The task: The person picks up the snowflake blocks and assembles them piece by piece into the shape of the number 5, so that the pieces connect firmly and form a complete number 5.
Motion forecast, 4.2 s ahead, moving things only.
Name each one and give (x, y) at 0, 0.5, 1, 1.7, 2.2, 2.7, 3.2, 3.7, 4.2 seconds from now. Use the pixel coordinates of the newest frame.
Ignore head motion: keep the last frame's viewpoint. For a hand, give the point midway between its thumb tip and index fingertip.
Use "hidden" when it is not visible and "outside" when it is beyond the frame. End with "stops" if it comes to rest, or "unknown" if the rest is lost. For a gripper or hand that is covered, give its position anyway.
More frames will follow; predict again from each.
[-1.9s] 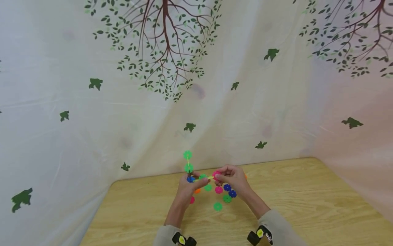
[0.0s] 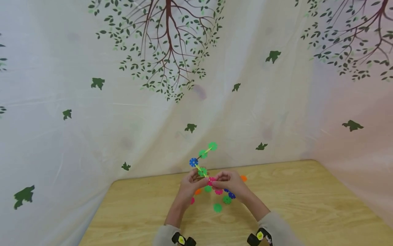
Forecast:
green snowflake block: (227, 200) (227, 200) (227, 200) (227, 200) (228, 200) (222, 185) (217, 182) stops
right hand: (213, 182) (213, 186) (221, 189) (226, 200) (228, 200) (221, 184) (217, 182) (216, 182) (216, 179)

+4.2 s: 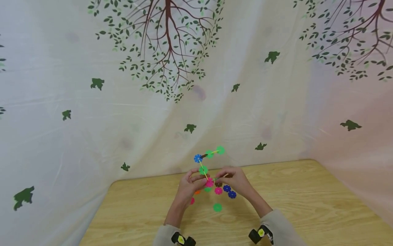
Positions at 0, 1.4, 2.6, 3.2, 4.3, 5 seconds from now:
dark blue snowflake block: (232, 194) (232, 194) (232, 194) (232, 194) (232, 194) (230, 179)
right hand: (216, 178) (217, 180) (217, 180) (227, 185) (231, 196) (228, 178)

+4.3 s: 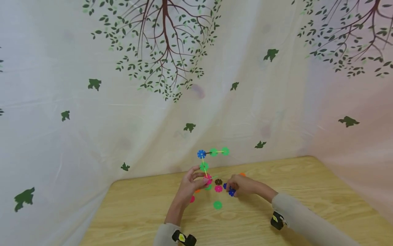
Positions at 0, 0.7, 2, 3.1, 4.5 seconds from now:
dark blue snowflake block: (232, 192) (230, 177) (222, 176) (220, 176) (218, 177)
right hand: (231, 194) (228, 176) (222, 174) (219, 173) (217, 175)

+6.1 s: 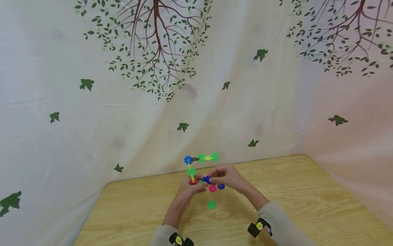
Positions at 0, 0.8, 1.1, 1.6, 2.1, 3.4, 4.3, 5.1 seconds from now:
multicolored snowflake block assembly: (191, 172) (185, 169) (184, 169) (184, 169) (183, 167) (180, 166) (182, 165) (181, 171)
pink snowflake block: (193, 182) (187, 179) (187, 179) (187, 180) (185, 177) (183, 177) (184, 176) hidden
dark blue snowflake block: (206, 180) (200, 177) (200, 177) (200, 177) (198, 175) stops
green snowflake block: (212, 205) (212, 205) (212, 205) (212, 205) (212, 203) (203, 176) stops
left hand: (207, 180) (201, 177) (200, 176) (200, 177) (198, 175) stops
right hand: (209, 178) (211, 192) (212, 202) (211, 206) (214, 203) (205, 177) stops

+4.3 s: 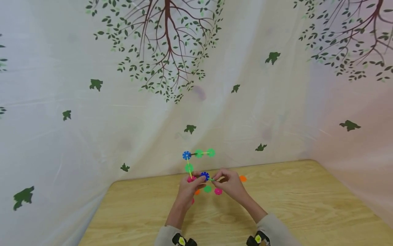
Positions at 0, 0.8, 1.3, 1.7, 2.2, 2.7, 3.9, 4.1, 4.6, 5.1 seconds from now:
multicolored snowflake block assembly: (189, 168) (189, 174) (190, 176) (189, 176) (190, 176) (190, 177) (195, 193) (198, 201) (206, 212) (206, 212)
pink snowflake block: (192, 179) hidden hidden hidden hidden hidden (206, 200) (210, 207) (219, 212) (218, 209)
green snowflake block: hidden hidden hidden hidden hidden hidden hidden (212, 199) (217, 206) (216, 202)
dark blue snowflake block: (205, 176) (206, 177) (207, 178) (206, 179) (207, 178) (208, 180) (212, 187) (213, 192) (217, 200) (215, 197)
green snowflake block: (212, 179) (214, 179) (215, 180) (214, 180) (213, 180) (214, 181) (218, 184) (219, 188) stops
right hand: (213, 181) (215, 181) (216, 180) (215, 181) (215, 181) (216, 182) (219, 186) (219, 189) (219, 194) (222, 185)

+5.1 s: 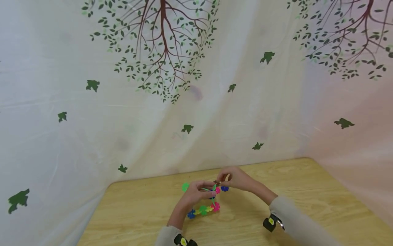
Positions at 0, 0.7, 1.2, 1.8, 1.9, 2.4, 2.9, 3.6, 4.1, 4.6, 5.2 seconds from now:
dark blue snowflake block: (212, 196) (212, 195) hidden hidden hidden (210, 188) (210, 188) (210, 191) (209, 193) stops
dark blue snowflake block: (225, 188) (224, 188) (224, 189) (225, 183) (224, 180) (219, 175) (217, 176) (215, 178) stops
right hand: (219, 184) (226, 186) (224, 188) (225, 182) (224, 179) (220, 174) (218, 174) (216, 177) (215, 177) stops

